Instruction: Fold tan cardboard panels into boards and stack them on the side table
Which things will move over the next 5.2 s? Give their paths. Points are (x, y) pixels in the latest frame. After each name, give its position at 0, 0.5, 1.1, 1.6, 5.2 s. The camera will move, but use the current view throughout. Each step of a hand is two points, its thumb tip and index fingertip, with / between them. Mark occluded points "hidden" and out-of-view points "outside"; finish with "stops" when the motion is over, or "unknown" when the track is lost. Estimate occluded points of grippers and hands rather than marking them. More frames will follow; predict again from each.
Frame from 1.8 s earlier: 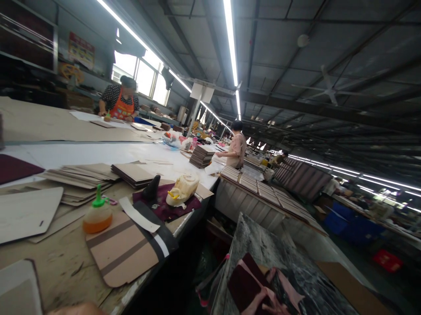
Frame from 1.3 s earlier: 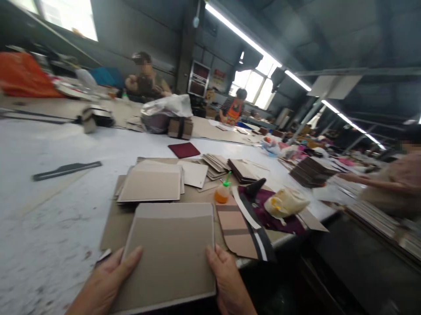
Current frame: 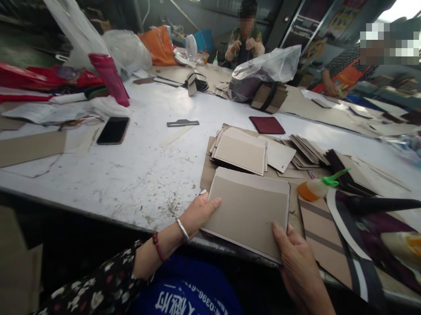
beige board with tan panel: (247, 213) (244, 209) (248, 208) (244, 198) hidden
left hand: (228, 200)/(227, 197) (229, 199)/(225, 195) (233, 191)/(232, 190) (231, 185)/(229, 183) unknown
right hand: (274, 221)/(269, 212) (283, 218)/(269, 212) (280, 215)/(270, 212) (276, 207)/(263, 202) unknown

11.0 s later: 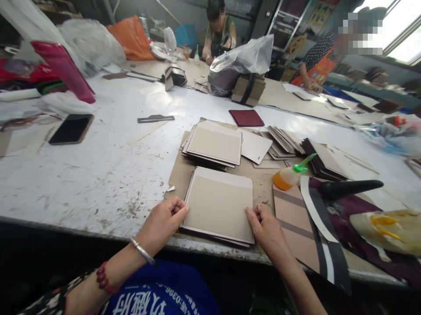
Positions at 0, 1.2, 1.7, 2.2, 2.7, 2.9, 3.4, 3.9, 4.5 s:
left hand: (190, 207)/(184, 215) (187, 210)/(192, 203) (186, 213)/(203, 211) (187, 213)/(200, 206) (195, 234)/(200, 208) (195, 232)/(201, 210) (195, 230)/(203, 210) stops

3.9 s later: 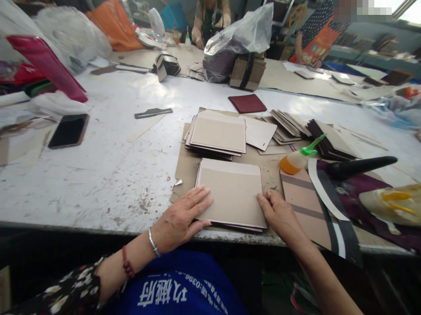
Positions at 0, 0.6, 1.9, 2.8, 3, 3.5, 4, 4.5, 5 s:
left hand: (208, 220)/(215, 200) (207, 220)/(214, 198) (208, 222)/(213, 199) (196, 209)/(209, 192) (198, 214)/(210, 195) (197, 215)/(209, 200) (197, 216)/(209, 203) (196, 214)/(211, 202) (199, 216)/(209, 204)

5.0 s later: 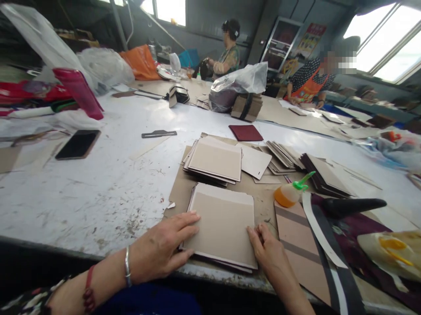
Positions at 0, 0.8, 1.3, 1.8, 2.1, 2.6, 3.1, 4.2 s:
thin tan cardboard panel: (222, 229) (225, 231) (225, 230) (222, 228) (221, 227) (218, 225) (222, 226) (203, 187)
beige board with dark backing: (222, 224) (222, 224) (222, 224) (222, 224) (222, 224) (222, 224) (222, 223) (203, 183)
left hand: (187, 248)/(199, 234) (206, 250)/(213, 223) (204, 247)/(213, 223) (206, 245)/(219, 228) (207, 244)/(219, 228) (211, 264)/(214, 220) (186, 232)/(188, 212) (180, 183)/(187, 182)
right hand: (250, 229)/(256, 240) (250, 230)/(254, 238) (251, 228)/(255, 238) (250, 229)/(259, 241) (236, 212)/(242, 198) (235, 209)/(242, 194) (259, 227)/(259, 226) (226, 196)/(227, 193)

